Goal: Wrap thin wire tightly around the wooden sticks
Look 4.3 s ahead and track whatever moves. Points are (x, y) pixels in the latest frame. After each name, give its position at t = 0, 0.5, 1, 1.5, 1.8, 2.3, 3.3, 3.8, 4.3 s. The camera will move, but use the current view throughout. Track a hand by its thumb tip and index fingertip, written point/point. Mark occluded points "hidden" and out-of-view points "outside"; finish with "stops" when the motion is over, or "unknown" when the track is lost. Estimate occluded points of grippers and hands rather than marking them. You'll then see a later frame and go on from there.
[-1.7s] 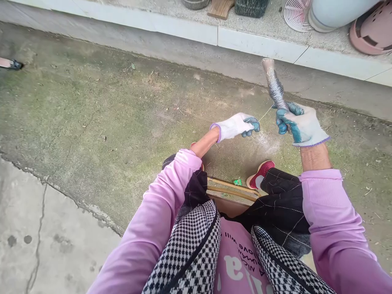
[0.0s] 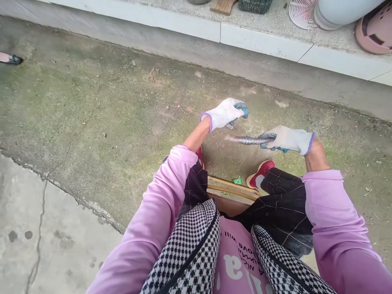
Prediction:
large wire-wrapped wooden stick: (250, 140) (300, 80) (313, 75) (329, 71) (320, 73) (306, 74) (308, 79) (263, 122) (272, 106)
small wooden stick with wire: (230, 126) (233, 139) (233, 138) (232, 137) (232, 136) hidden hidden hidden hidden
left hand: (244, 116)/(245, 118) (259, 127)/(262, 128) (254, 129)/(258, 130) (255, 123)/(256, 120) (255, 116)/(255, 119) (249, 124)/(249, 129) (255, 129)/(253, 127) (251, 123)/(251, 125) unknown
right hand: (262, 150)/(263, 148) (286, 109)/(285, 103) (296, 102)/(297, 97) (316, 90)/(305, 97) (308, 93)/(299, 99) (294, 98)/(290, 102) (296, 93)/(293, 98) (274, 132)/(274, 132) (273, 128)/(277, 125)

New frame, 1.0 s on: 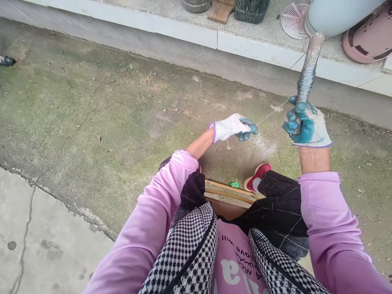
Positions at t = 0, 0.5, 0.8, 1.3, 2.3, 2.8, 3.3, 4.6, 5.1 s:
large wire-wrapped wooden stick: (306, 81) (320, 78) (311, 79) (298, 80) (301, 85) (259, 125) (267, 110) hidden (306, 82)
left hand: (251, 132)/(254, 133) (252, 126)/(253, 124) (251, 119)/(251, 122) (246, 127)/(245, 132) (251, 132)/(250, 130) (248, 126)/(247, 128) unknown
right hand: (290, 106)/(291, 101) (309, 96)/(298, 102) (301, 98)/(293, 103) (288, 102)/(284, 106) (290, 98)/(287, 103) (270, 135)/(270, 135) (268, 132)/(273, 129) unknown

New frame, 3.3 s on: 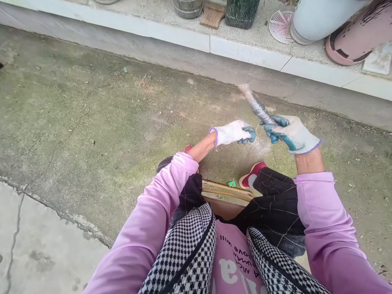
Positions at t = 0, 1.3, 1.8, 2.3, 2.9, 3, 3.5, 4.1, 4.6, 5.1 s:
large wire-wrapped wooden stick: (258, 109) hidden (293, 83) (239, 143) (290, 80) (298, 77) (318, 79) (301, 76) (243, 134) (246, 126)
small wooden stick with wire: hidden hidden (227, 136) (224, 135) (221, 134) (221, 134) (222, 132) (219, 129) (216, 125) (215, 131)

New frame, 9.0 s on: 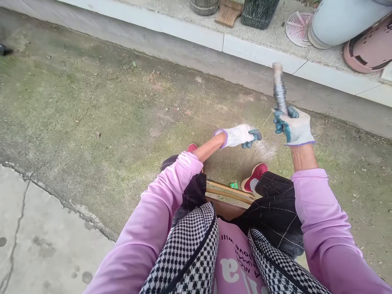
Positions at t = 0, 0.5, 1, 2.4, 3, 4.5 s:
large wire-wrapped wooden stick: (280, 96) (292, 100) (259, 137) (257, 109) (261, 120) (226, 135)
left hand: (254, 141)/(260, 141) (261, 141)/(256, 142) (249, 129)/(249, 132) (238, 99)/(236, 92) (252, 135)/(248, 130) (221, 138)/(225, 137)
right hand: (272, 114)/(279, 111) (280, 113)/(281, 113) (267, 146)/(268, 140) (260, 126)/(260, 124) (275, 103)/(271, 103) (261, 124)/(257, 127)

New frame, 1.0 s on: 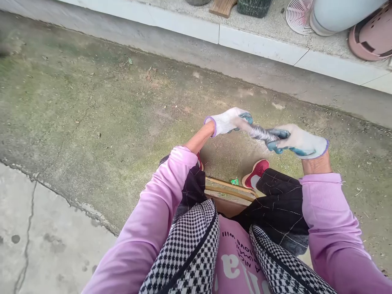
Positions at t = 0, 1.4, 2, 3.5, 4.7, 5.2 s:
large wire-wrapped wooden stick: (258, 133) (255, 105) (260, 116) (225, 132) (249, 139) (236, 96)
left hand: (247, 126)/(248, 128) (235, 95)/(233, 87) (250, 131)/(246, 127) (219, 136)/(224, 134) (233, 146)/(242, 139) (232, 110)/(232, 107)
right hand: (266, 143)/(266, 136) (259, 122)/(258, 120) (274, 97)/(270, 98) (259, 120)/(256, 123) (267, 116)/(261, 118) unknown

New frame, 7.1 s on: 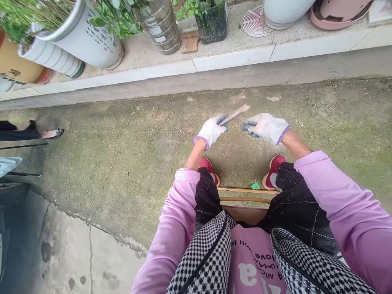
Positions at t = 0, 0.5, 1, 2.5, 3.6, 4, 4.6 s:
large wire-wrapped wooden stick: (230, 118) (240, 129) (229, 130) (248, 129) (232, 121) (244, 126) (234, 122)
small wooden stick with wire: hidden hidden (237, 133) (250, 146) (244, 142) (248, 143) (244, 145)
left hand: (226, 131)/(230, 120) (232, 142)/(240, 133) (223, 135)/(228, 129) (236, 141)/(243, 128) (222, 131)/(229, 120) (237, 139)/(245, 127) (233, 132)/(231, 129)

